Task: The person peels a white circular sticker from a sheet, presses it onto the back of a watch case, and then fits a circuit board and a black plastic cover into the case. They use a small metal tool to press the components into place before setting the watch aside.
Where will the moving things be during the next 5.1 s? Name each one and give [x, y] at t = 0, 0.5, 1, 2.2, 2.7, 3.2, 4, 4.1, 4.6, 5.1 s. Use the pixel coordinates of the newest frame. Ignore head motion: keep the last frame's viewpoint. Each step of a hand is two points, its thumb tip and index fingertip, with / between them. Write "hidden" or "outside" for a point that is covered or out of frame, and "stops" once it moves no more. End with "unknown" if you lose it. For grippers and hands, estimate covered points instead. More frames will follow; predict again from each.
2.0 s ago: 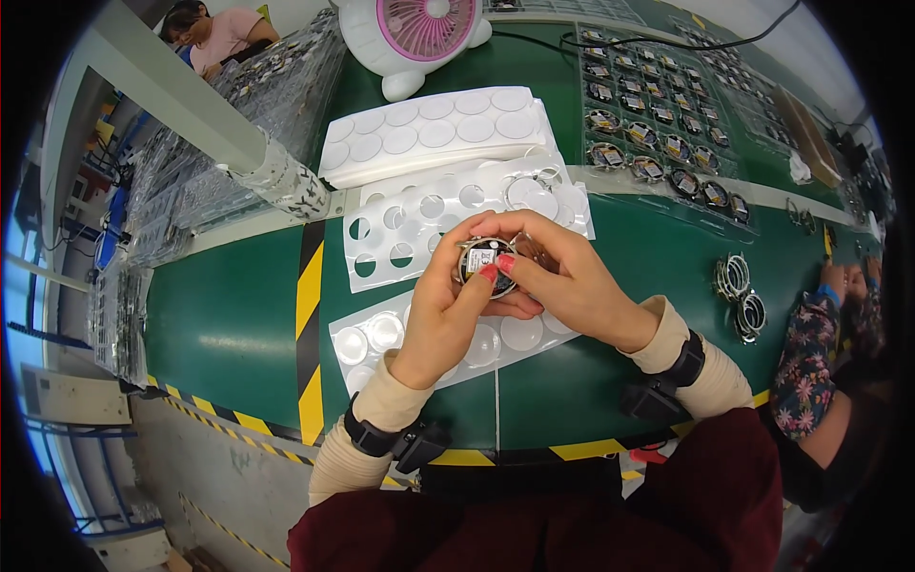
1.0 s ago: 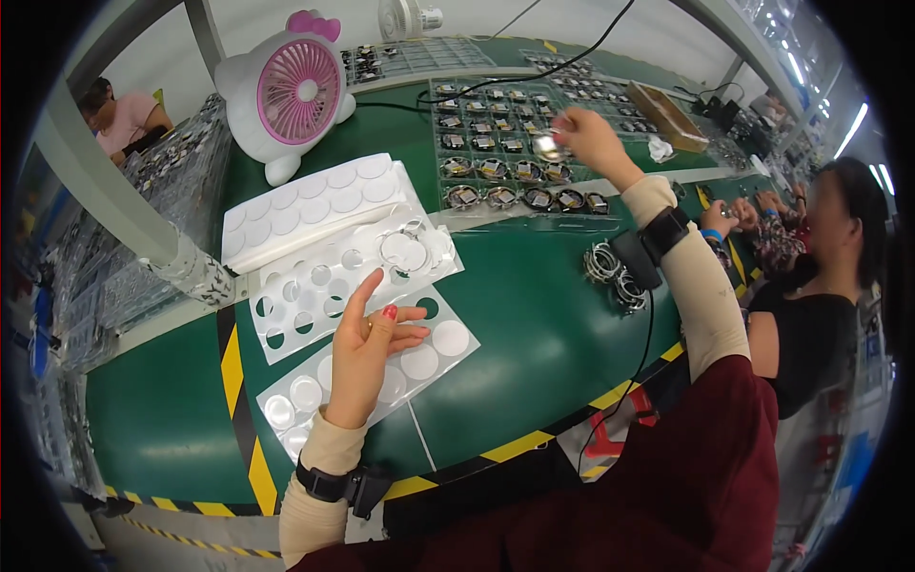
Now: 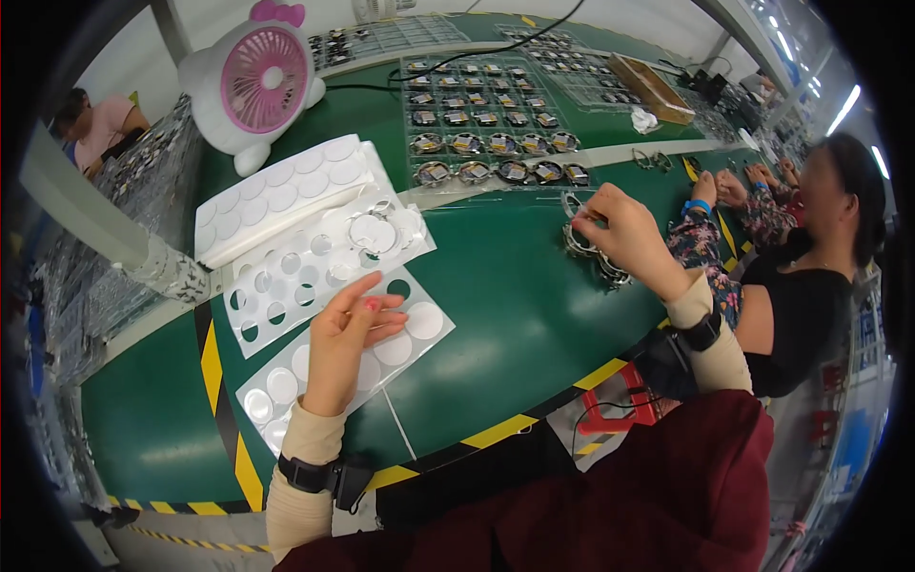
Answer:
silver watch case ring: [576, 209] [340, 288] [343, 303] [323, 338] [334, 347] [336, 349] [322, 345] [319, 329] [297, 316] [324, 327]
black watch cover with circuit board: hidden hidden hidden hidden hidden [442, 117] [394, 240] [377, 254] [344, 285] [343, 287]
metal tweezers: hidden hidden hidden hidden hidden hidden [438, 245] [425, 252] [391, 282] hidden
left hand: [373, 300]/[381, 271] [351, 303]/[347, 251] [354, 314]/[362, 251] [327, 326]/[348, 299] [344, 342]/[367, 310] [341, 352]/[363, 319] [322, 335]/[345, 311] [321, 320]/[344, 295] [328, 303]/[318, 274] [328, 300]/[338, 286]
right hand: [578, 232]/[586, 225] [371, 301]/[359, 292] [363, 303]/[366, 301] [338, 211]/[344, 206] [339, 192]/[351, 190] [437, 127]/[440, 115] [402, 241]/[394, 234] [384, 254]/[373, 243] [359, 292]/[347, 270] [374, 288]/[352, 281]

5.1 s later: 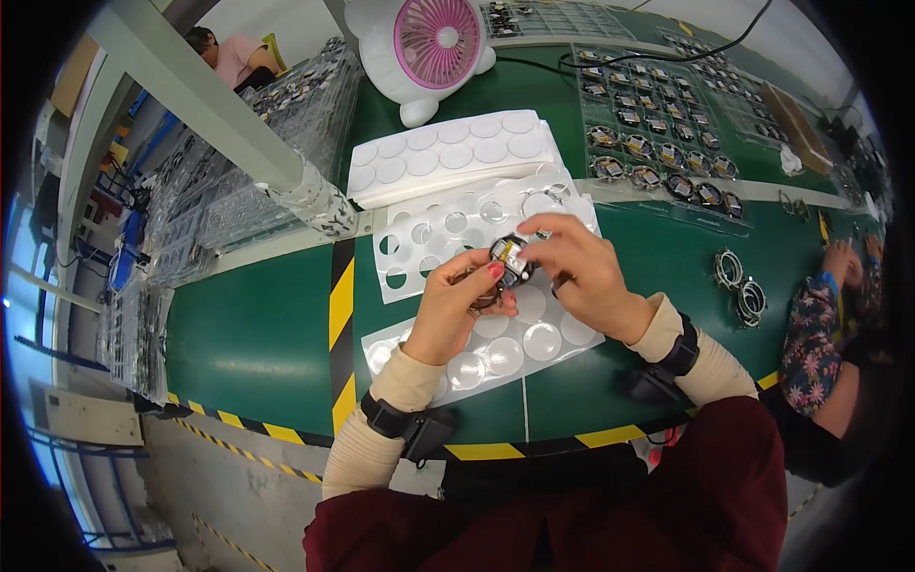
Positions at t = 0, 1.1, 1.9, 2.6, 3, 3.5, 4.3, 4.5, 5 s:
silver watch case ring: [486, 293] [481, 295] [483, 299] [491, 303] [488, 302] [487, 309] [491, 262] stops
metal tweezers: hidden [567, 255] [563, 264] [557, 265] [558, 263] [550, 275] [560, 271] hidden hidden
left hand: [493, 267]/[503, 256] [490, 260]/[496, 260] [490, 263]/[492, 272] [489, 264]/[496, 268] [496, 264]/[498, 271] [492, 268]/[506, 275] [463, 250]/[505, 242] [479, 265]/[495, 231] [484, 284]/[494, 228]
right hand: [542, 268]/[529, 256] [533, 241]/[522, 243] [525, 255]/[514, 253] [526, 253]/[512, 253] [524, 257]/[512, 248] [518, 282]/[495, 238] [520, 279]/[521, 239] [519, 284]/[524, 245] [515, 302]/[521, 266]

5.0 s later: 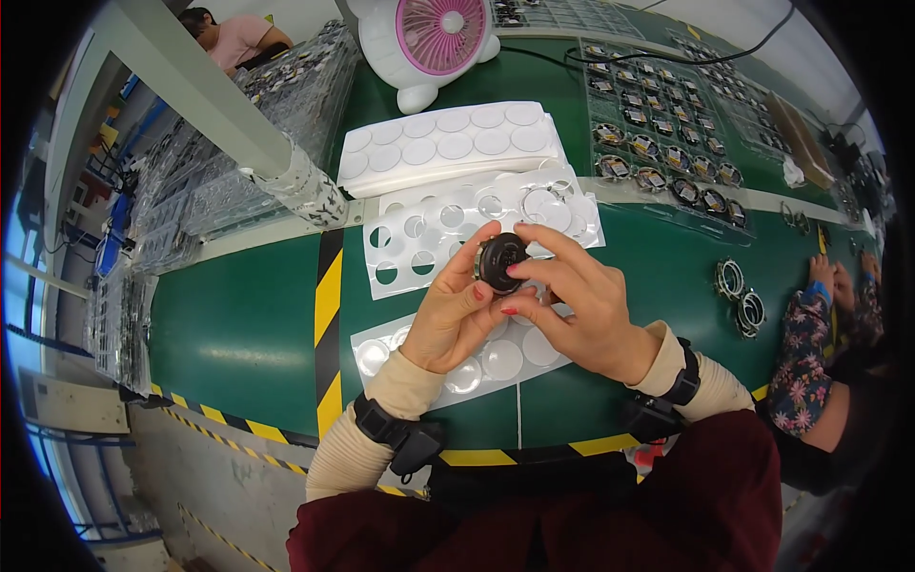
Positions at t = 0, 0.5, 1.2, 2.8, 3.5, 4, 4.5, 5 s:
silver watch case ring: [496, 263] [500, 267] [503, 268] [503, 273] [499, 266] [511, 268] [513, 267] [518, 276]
black watch cover with circuit board: [503, 263] [505, 267] [517, 281] [509, 273] [505, 265] [512, 272] [516, 270] [519, 280]
left hand: [482, 286]/[494, 224] [486, 292]/[502, 230] [497, 290]/[500, 228] [485, 295]/[501, 229] [490, 285]/[495, 228] [503, 289]/[505, 242] [505, 282]/[502, 249] [506, 297]/[503, 249]
right hand: [514, 305]/[523, 268] [533, 294]/[523, 255] [531, 287]/[517, 254] [520, 308]/[523, 280] [523, 288]/[515, 268] [532, 274]/[525, 247] [526, 274]/[513, 249] [526, 278]/[511, 260]

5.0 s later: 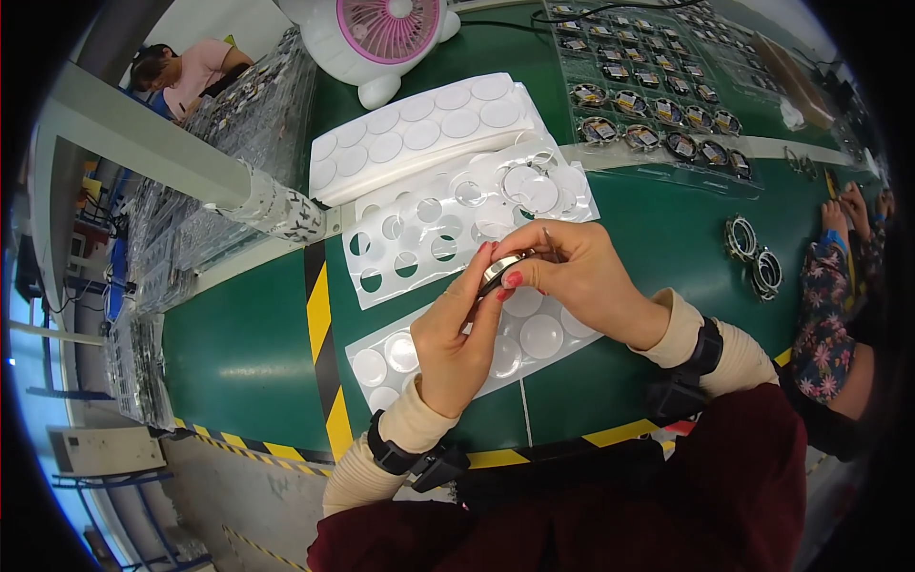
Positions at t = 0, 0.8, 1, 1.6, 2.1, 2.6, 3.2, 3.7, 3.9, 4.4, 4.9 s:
silver watch case ring: [502, 269] [486, 262] [489, 268] [474, 252] [476, 258] [478, 247] [479, 245] [455, 247] [455, 253] [454, 252] [461, 261]
black watch cover with circuit board: [503, 273] [486, 264] [489, 269] [474, 250] [477, 258] [478, 247] [479, 245] [455, 247] [455, 253] [454, 252] [461, 261]
metal tweezers: [550, 247] [549, 250] [551, 249] [555, 229] [551, 269] [549, 276] [552, 258] [576, 240] [589, 230] [551, 248] [559, 262]
left hand: [494, 292]/[482, 242] [484, 282]/[479, 247] [488, 288]/[483, 253] [478, 268]/[462, 227] [470, 277]/[455, 225] [462, 258]/[468, 231] [463, 256]/[466, 233] [452, 252]/[467, 218] [455, 254]/[468, 225] [450, 253]/[453, 224] [472, 271]/[472, 231]
right hand: [509, 271]/[492, 254] [504, 261]/[485, 241] [507, 265]/[488, 252] [514, 225]/[495, 210] [507, 247]/[495, 238] [505, 256]/[511, 269] [505, 265]/[501, 261] [582, 190]/[539, 189] [590, 186]/[547, 209] [526, 267]/[516, 245] [527, 283]/[526, 261]

